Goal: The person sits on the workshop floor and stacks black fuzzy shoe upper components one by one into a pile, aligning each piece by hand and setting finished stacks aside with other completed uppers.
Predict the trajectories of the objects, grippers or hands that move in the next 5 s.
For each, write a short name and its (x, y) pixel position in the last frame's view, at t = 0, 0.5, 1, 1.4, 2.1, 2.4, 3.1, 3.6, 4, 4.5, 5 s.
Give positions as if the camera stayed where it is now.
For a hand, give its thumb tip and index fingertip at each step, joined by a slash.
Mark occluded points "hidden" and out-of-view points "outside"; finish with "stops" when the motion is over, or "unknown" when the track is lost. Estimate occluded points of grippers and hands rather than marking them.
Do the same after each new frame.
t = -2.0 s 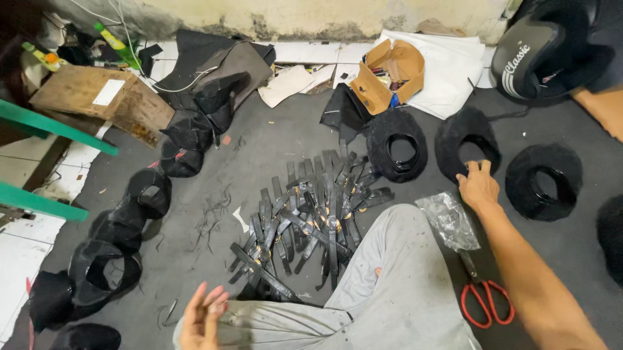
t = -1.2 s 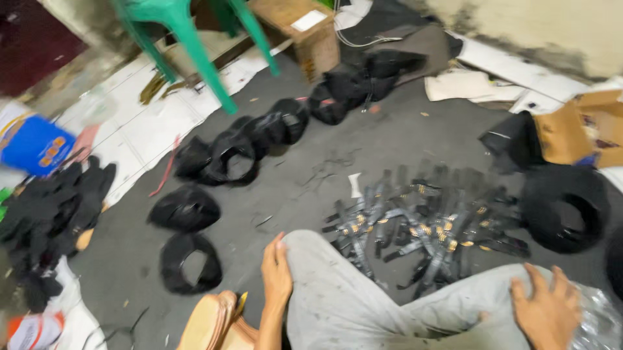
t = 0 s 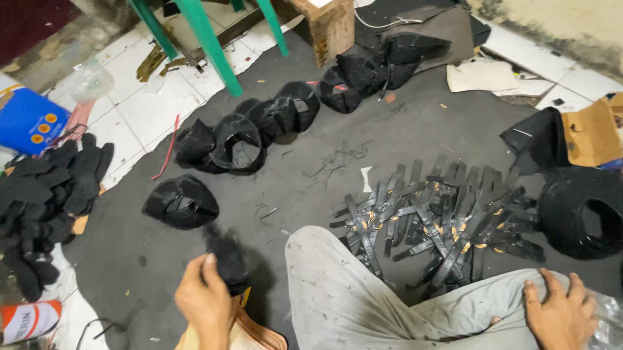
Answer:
black fuzzy shoe upper: (226, 258) (411, 260) (430, 307) (439, 299) (477, 314) (440, 250) (489, 252) (591, 215) stops
black fuzzy shoe upper: (181, 202) (181, 202) (181, 202) (181, 202) (181, 202) (181, 202) (181, 202) (181, 202) (181, 202) (180, 200) (266, 187)
left hand: (210, 261)/(207, 260) (378, 285)/(392, 268) (412, 305)/(428, 284) (405, 300)/(413, 279) (447, 317)/(459, 302) (424, 255)/(441, 240) (411, 240)/(396, 211) (316, 257)/(304, 234) (313, 244)/(302, 227) (213, 204)/(181, 192) (257, 225)/(256, 221)
right hand: (526, 284)/(545, 272) (483, 283)/(461, 253) (475, 274)/(445, 261) (492, 292)/(479, 265) (538, 294)/(533, 266) (521, 305)/(515, 270) (557, 292)/(564, 286) (585, 247)/(591, 245) (583, 255)/(609, 250) (555, 283)/(564, 281) (527, 275)/(532, 265)

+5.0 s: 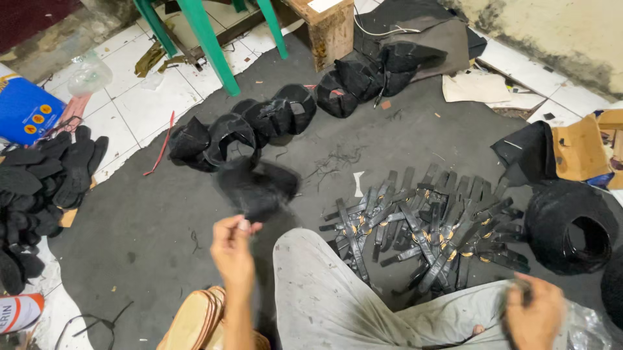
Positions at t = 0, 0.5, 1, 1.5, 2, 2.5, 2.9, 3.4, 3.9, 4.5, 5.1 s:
black fuzzy shoe upper: (257, 188) (431, 273) (544, 342) (474, 270) (546, 282) (574, 266) (570, 253) (459, 259) (453, 260) (471, 256) (600, 230)
black fuzzy shoe upper: hidden (462, 199) (474, 274) (382, 229) (296, 187) (374, 232) (389, 237) (410, 217) (415, 211) (417, 205) (393, 246)
left hand: (245, 224)/(245, 221) (396, 340)/(399, 334) (458, 301)/(462, 281) (410, 273)/(413, 269) (265, 205)/(274, 205) (346, 228)/(360, 221) (382, 246)/(383, 225) (402, 259)/(406, 244) (401, 262)/(404, 236) (404, 257)/(405, 237) (384, 258)/(385, 238)
right hand: (511, 285)/(516, 276) (448, 303)/(422, 272) (430, 331)/(426, 317) (494, 340)/(519, 297) (588, 345)/(587, 331) (584, 349)/(590, 335) (567, 347)/(578, 331) outside/(506, 312) outside/(497, 317) outside/(504, 314) (571, 259)/(577, 249)

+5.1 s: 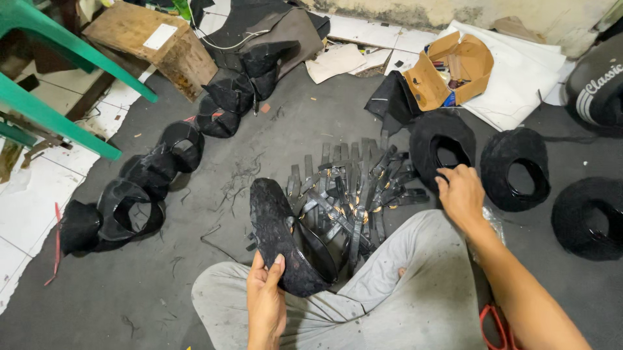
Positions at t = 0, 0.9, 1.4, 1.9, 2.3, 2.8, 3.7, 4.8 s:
black fuzzy shoe upper: (287, 241) (319, 214) (328, 202) (328, 186) (314, 215) (319, 221) (441, 143) (442, 150)
left hand: (281, 257)/(279, 238) (303, 230)/(306, 219) (327, 244)/(314, 211) (305, 231)/(287, 209) (312, 233)/(299, 215) (316, 236)/(307, 215) (249, 260)/(241, 240) (245, 265)/(240, 240)
right hand: (438, 179)/(438, 169) (378, 225)/(366, 206) (376, 243)/(372, 237) (388, 260)/(366, 242) (380, 274)/(361, 251) (385, 276)/(365, 254) (425, 172)/(445, 151) (428, 231)/(437, 211)

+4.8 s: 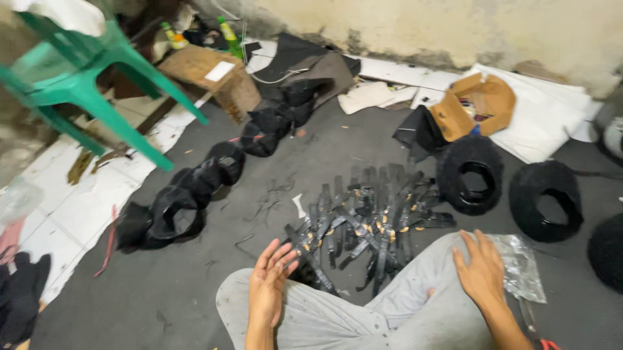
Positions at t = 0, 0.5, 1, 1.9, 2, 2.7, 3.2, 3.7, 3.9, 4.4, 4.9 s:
black fuzzy shoe upper: (133, 226) (133, 226) (128, 217) (11, 234) outside (163, 211) (243, 223) (366, 221) (376, 227) (335, 221) (356, 224)
black fuzzy shoe upper: (176, 215) (176, 215) (176, 215) (176, 215) (176, 215) (175, 219) hidden hidden hidden hidden (340, 200)
black fuzzy shoe upper: hidden hidden hidden (124, 217) (124, 217) (124, 217) (124, 217) (124, 217) (132, 214) (199, 203) (299, 211)
red string: (110, 245) (110, 245) (110, 245) (104, 242) (112, 262) (110, 284) stops
left hand: (280, 262)/(276, 241) (209, 245)/(204, 233) (132, 212)/(94, 208) (13, 256)/(10, 256) outside (198, 231)/(189, 225) (252, 259)/(241, 260) (179, 214)/(164, 203) (171, 222)/(148, 219) (229, 248)/(229, 248) (316, 256)/(315, 228)
right hand: (454, 250)/(463, 231) (449, 253)/(460, 237) (440, 232)/(449, 222) (439, 233)/(447, 221) (434, 232)/(443, 220) (437, 234)/(445, 223) (365, 254)/(362, 234) (373, 249)/(370, 238) (381, 259)/(380, 249) (355, 260)/(351, 241) (381, 263)/(368, 252)

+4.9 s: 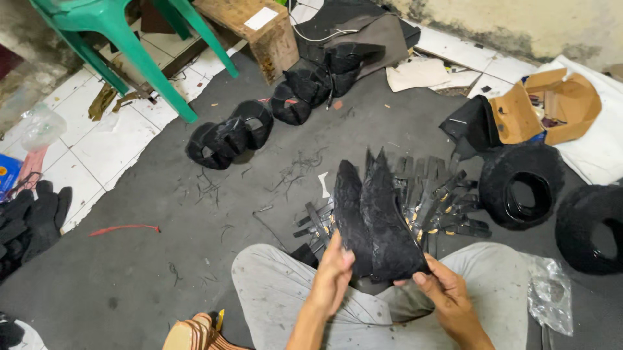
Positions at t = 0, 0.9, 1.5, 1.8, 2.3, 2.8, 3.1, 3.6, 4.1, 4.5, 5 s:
black fuzzy shoe upper: (391, 224) (428, 225) (491, 197) (515, 200) (526, 202) (530, 218) (531, 213) (537, 213) (543, 209) (561, 211) outside
black fuzzy shoe upper: (378, 194) (399, 192) (391, 211) (369, 214) (366, 225) (365, 228) (365, 228) (365, 229) (365, 230) (368, 232) (353, 236)
black fuzzy shoe upper: (350, 219) (397, 210) (370, 206) (350, 209) (347, 216) (347, 220) (348, 219) (344, 221) (345, 221) (351, 221) (338, 225)
left hand: (349, 257)/(350, 224) (404, 246)/(428, 228) (390, 236)/(395, 209) (367, 235)/(373, 212) (365, 244)/(370, 220) (360, 245)/(361, 220) (360, 245)/(364, 222) (358, 253)/(356, 223) (359, 254)/(356, 223) (362, 255)/(362, 226) (349, 260)/(346, 226)
right hand: (415, 275)/(402, 259) (459, 276)/(470, 267) (510, 277)/(520, 270) (527, 279)/(538, 274) (547, 281)/(557, 273) (574, 275)/(584, 269) (580, 269)/(590, 265) (607, 262)/(611, 253) (611, 255)/(618, 245) (617, 250)/outside outside

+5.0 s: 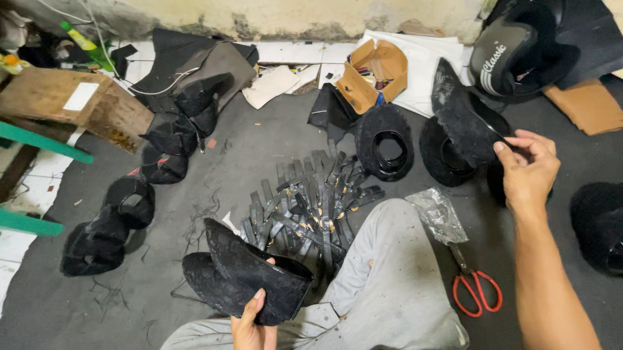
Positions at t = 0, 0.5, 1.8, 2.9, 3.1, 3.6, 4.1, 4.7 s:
black fuzzy shoe upper: (467, 117) (453, 145) stops
black fuzzy shoe upper: (255, 270) (269, 272) (330, 222) (322, 207) (321, 207) (390, 166) (390, 140) (383, 145)
black fuzzy shoe upper: (208, 282) (217, 284) (290, 232) (251, 255) (253, 254) (270, 254) (275, 267) (312, 225)
left hand: (262, 295)/(249, 263) (269, 299)/(259, 267) (326, 252)/(325, 231) (274, 249)/(262, 229) (274, 249)/(264, 231) (283, 261)/(269, 242) (284, 279)/(278, 259) (334, 259)/(312, 218)
right hand: (497, 145)/(505, 142) (451, 164)/(468, 159) (377, 245)/(373, 238) (381, 263)/(369, 245) (376, 264)/(367, 246) (423, 212)/(418, 201) (379, 172)/(384, 157) (355, 238)/(345, 237)

